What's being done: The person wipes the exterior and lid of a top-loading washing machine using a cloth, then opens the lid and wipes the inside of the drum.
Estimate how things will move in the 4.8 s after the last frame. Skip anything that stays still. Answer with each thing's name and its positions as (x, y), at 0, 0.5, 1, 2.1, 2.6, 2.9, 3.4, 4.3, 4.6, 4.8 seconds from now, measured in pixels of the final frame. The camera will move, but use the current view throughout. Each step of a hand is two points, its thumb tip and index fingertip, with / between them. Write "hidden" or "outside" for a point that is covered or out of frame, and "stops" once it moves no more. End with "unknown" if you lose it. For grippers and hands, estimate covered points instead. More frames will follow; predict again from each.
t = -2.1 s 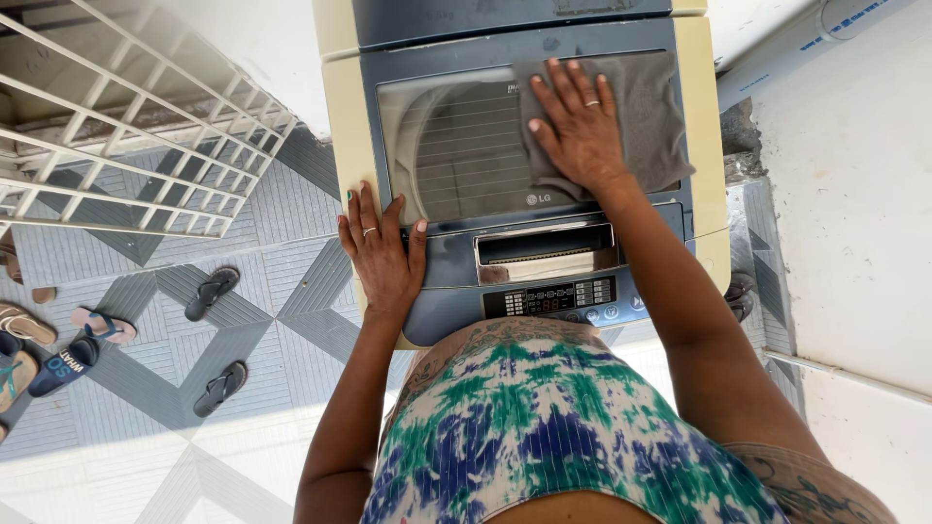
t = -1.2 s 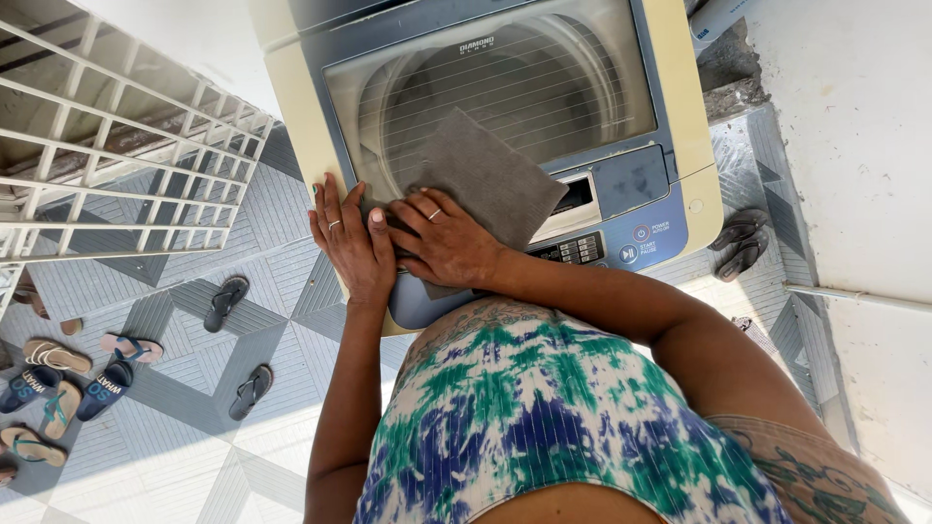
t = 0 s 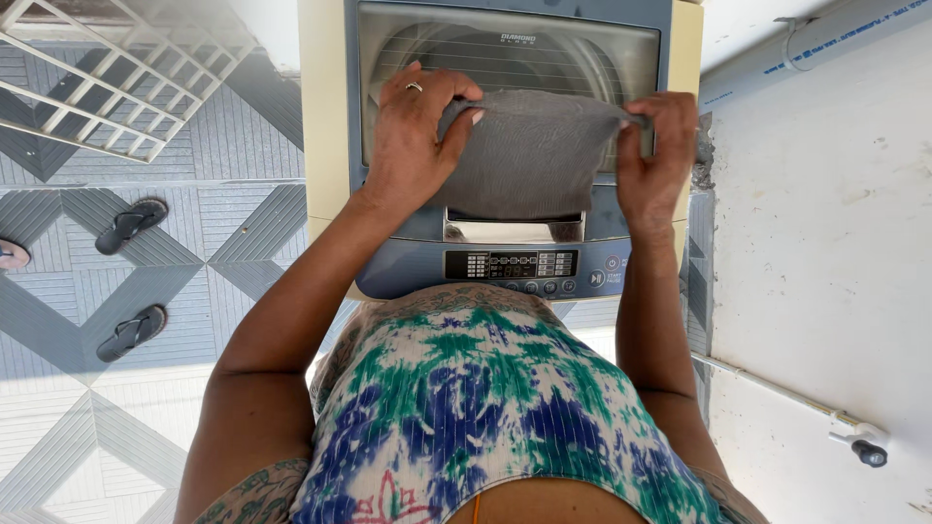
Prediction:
grey cleaning cloth: (527, 153) (486, 182) (542, 191) (358, 97) (384, 215) (368, 210) outside outside outside outside
left hand: (474, 115)/(472, 99) (433, 241)/(427, 199) (363, 203)/(337, 166) (377, 113)/(331, 52) (408, 240)/(378, 176) (395, 214)/(348, 164) outside (674, 15)/outside outside outside
right hand: (630, 130)/(629, 114) (536, 206)/(538, 181) (500, 190)/(505, 159) (600, 163)/(609, 146) (602, 159)/(612, 141) (601, 157)/(610, 140) (600, 158)/(611, 141) (601, 164)/(612, 146) (604, 163)/(612, 146) (611, 162)/(616, 147)

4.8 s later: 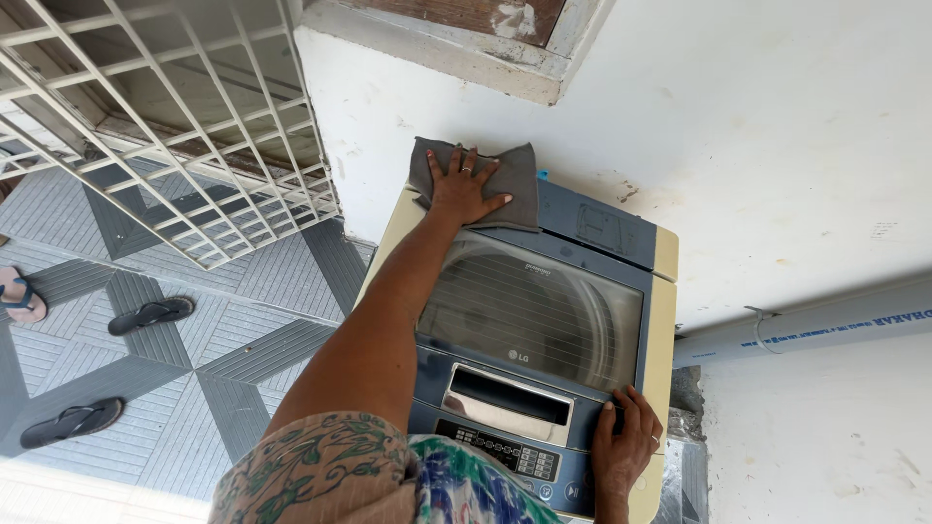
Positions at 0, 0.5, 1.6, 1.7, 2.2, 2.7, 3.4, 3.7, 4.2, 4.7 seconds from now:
grey cleaning cloth: (476, 185) (411, 326) (475, 388) (522, 411) (588, 443) (433, 351) (558, 239) (636, 298) (536, 313) (490, 286)
left hand: (512, 201)/(498, 164) (442, 344)/(426, 294) (398, 347)/(387, 314) (397, 347)/(387, 315) (401, 349)/(384, 315) (372, 344)/(360, 307) (385, 351)/(363, 318) stops
right hand: (609, 407)/(616, 395) (616, 410)/(623, 398) (411, 385)/(417, 344) (470, 394)/(476, 361) (541, 416)/(565, 383) (363, 429)/(354, 391) (508, 208)/(515, 186) (621, 267)/(636, 253) (490, 275)/(508, 247) (449, 272)/(447, 249)

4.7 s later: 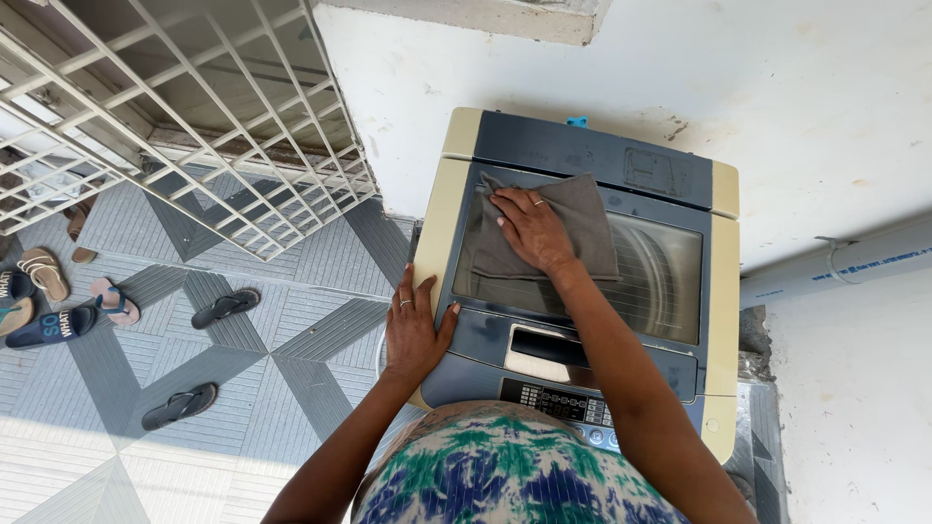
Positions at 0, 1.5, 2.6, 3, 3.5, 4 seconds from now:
grey cleaning cloth: (545, 229) (492, 292) (679, 324) (508, 329) (685, 371) (543, 335)
left hand: (454, 307)/(428, 277) (439, 303)/(423, 268) (448, 303)/(427, 273) (439, 290)/(434, 268) (453, 297)/(433, 269) (466, 302)/(451, 277)
right hand: (500, 221)/(494, 198) (428, 344)/(414, 299) (642, 294)/(664, 268) (430, 350)/(435, 304) (625, 346)/(646, 319) (490, 336)/(506, 302)

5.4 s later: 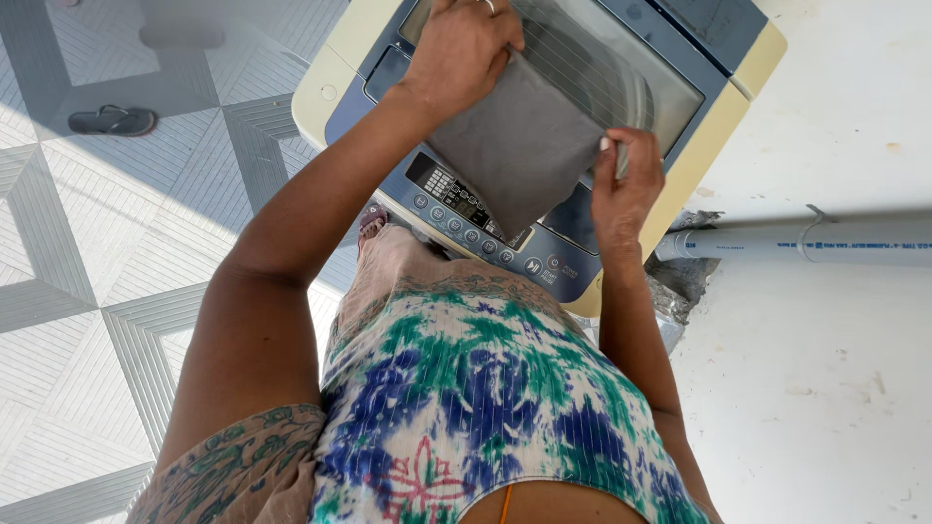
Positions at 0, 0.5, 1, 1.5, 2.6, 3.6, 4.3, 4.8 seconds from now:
grey cleaning cloth: (514, 143) (515, 182) (588, 213) (514, 150) (583, 192) (419, 70) outside outside
left hand: (503, 55)/(513, 50) (467, 205)/(479, 163) (553, 292)/(607, 214) (516, 191)/(540, 119) (578, 234)/(606, 180) (423, 76)/(416, 20) outside outside
right hand: (608, 142)/(612, 139) (541, 232)/(542, 214) (581, 236)/(611, 212) (513, 172)/(545, 138) (577, 222)/(607, 194) (427, 82)/(435, 33) outside outside

